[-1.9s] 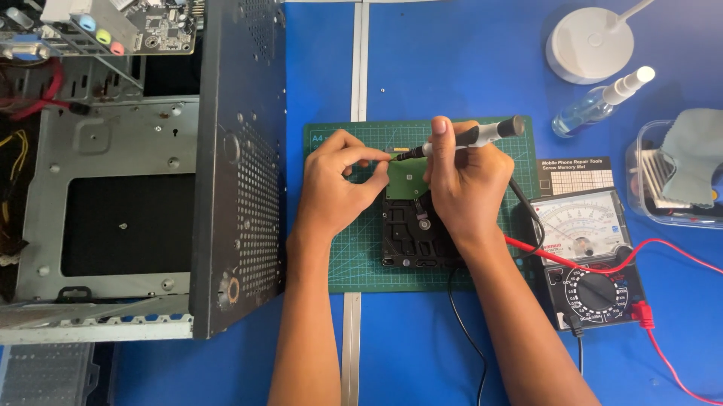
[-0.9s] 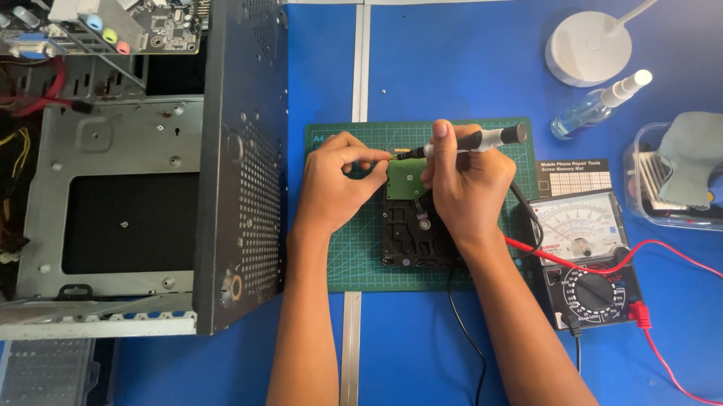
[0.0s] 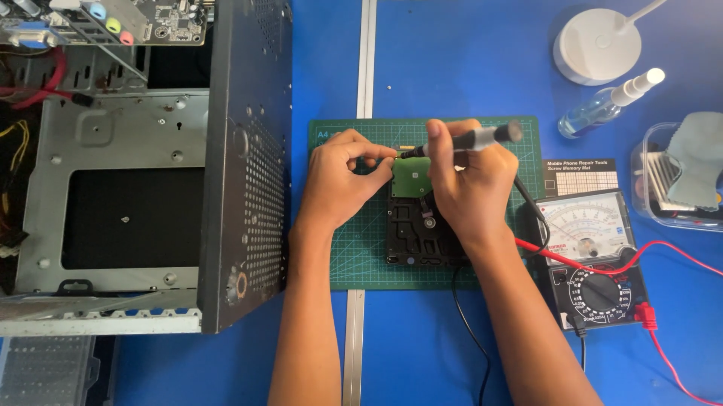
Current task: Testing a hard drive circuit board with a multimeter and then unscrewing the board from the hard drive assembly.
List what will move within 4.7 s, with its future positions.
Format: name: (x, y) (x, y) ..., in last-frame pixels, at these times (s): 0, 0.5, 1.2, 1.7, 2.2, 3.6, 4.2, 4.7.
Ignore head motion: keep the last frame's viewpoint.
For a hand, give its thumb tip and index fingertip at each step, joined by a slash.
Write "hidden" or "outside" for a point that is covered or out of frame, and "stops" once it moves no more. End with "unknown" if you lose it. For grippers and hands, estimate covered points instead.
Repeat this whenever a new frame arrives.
black and silver precision screwdriver: (463, 141) (442, 124) (434, 116) (419, 124) (417, 125) (405, 123) stops
left hand: (396, 161)/(392, 153) (397, 161)/(393, 153) (398, 156)/(395, 151) (407, 160)/(400, 143) (408, 157)/(407, 141) (411, 152)/(402, 131) (408, 155)/(394, 136) (407, 149)/(399, 137)
right hand: (435, 122)/(432, 143) (422, 140)/(415, 131) (399, 141)/(412, 121) (391, 145)/(403, 136) (389, 143)/(407, 131) (390, 148)/(403, 127) (402, 145)/(392, 116) (394, 146)/(401, 124)

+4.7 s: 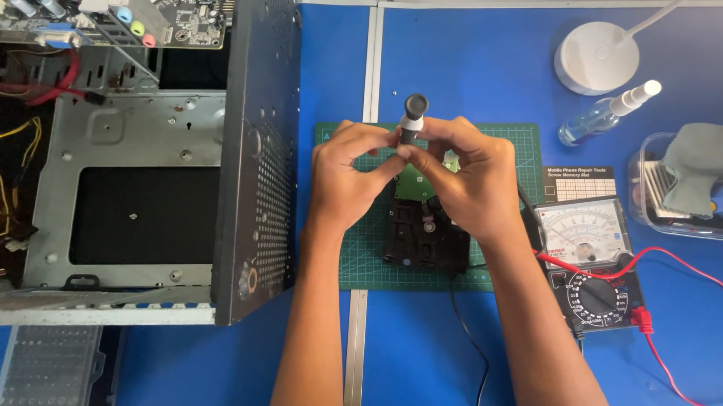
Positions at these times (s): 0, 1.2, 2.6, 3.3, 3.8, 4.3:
black and silver precision screwdriver: (409, 130) (435, 122) (452, 114) (448, 96) (435, 103) (456, 99)
left hand: (412, 152)/(405, 140) (419, 175)/(405, 153) (407, 147)/(405, 147) (401, 116)/(393, 122) (403, 102)/(397, 95) (427, 116)/(430, 110)
right hand: (400, 149)/(408, 128) (407, 139)/(420, 121) (431, 135)/(429, 139) (424, 122)/(426, 122) (423, 124)/(422, 124) (441, 109)/(434, 136)

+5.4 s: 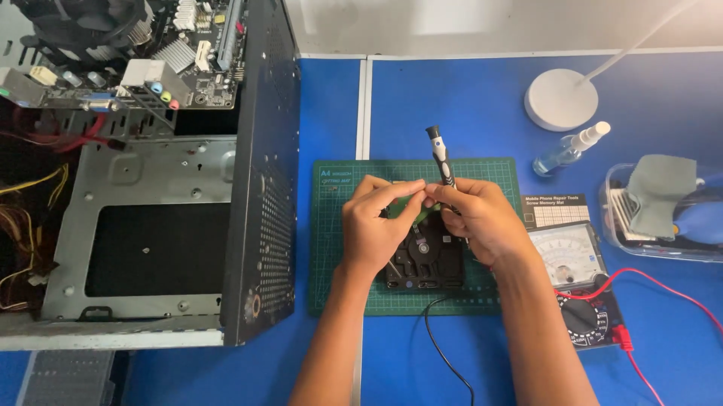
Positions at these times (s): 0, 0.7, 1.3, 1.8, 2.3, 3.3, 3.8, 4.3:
black and silver precision screwdriver: (445, 169) (428, 186) (415, 201) (419, 198) (420, 192) (464, 161) stops
left hand: (418, 194)/(423, 181) (411, 203)/(413, 193) (412, 215)/(406, 213) (410, 214)/(408, 212) (409, 217)/(408, 213) (415, 212)/(410, 207) stops
right hand: (431, 192)/(427, 200) (427, 208)/(431, 207) (414, 221)/(426, 222) (414, 221)/(430, 220) (424, 218)/(429, 219) (447, 165)/(446, 176) (437, 170)/(441, 178) (441, 168)/(444, 181)

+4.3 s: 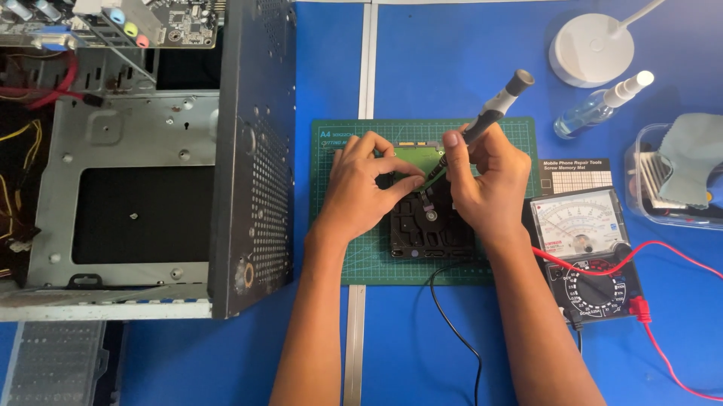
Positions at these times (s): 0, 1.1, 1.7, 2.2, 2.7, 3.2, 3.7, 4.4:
black and silver precision screwdriver: (478, 127) (471, 150) (436, 145) (443, 143) (458, 150) (452, 144) stops
left hand: (426, 182)/(420, 175) (426, 186)/(420, 177) (416, 171)/(419, 157) (379, 151)/(388, 132) (438, 184)/(434, 164) (435, 179)/(436, 169) (437, 176)/(432, 165) (433, 179)/(434, 160)
right hand: (453, 132)/(455, 147) (425, 163)/(434, 151) (423, 171)/(424, 161) (423, 168)/(433, 157) (418, 169)/(448, 165) (425, 163)/(434, 162) (428, 163)/(428, 148) (436, 162)/(432, 145)

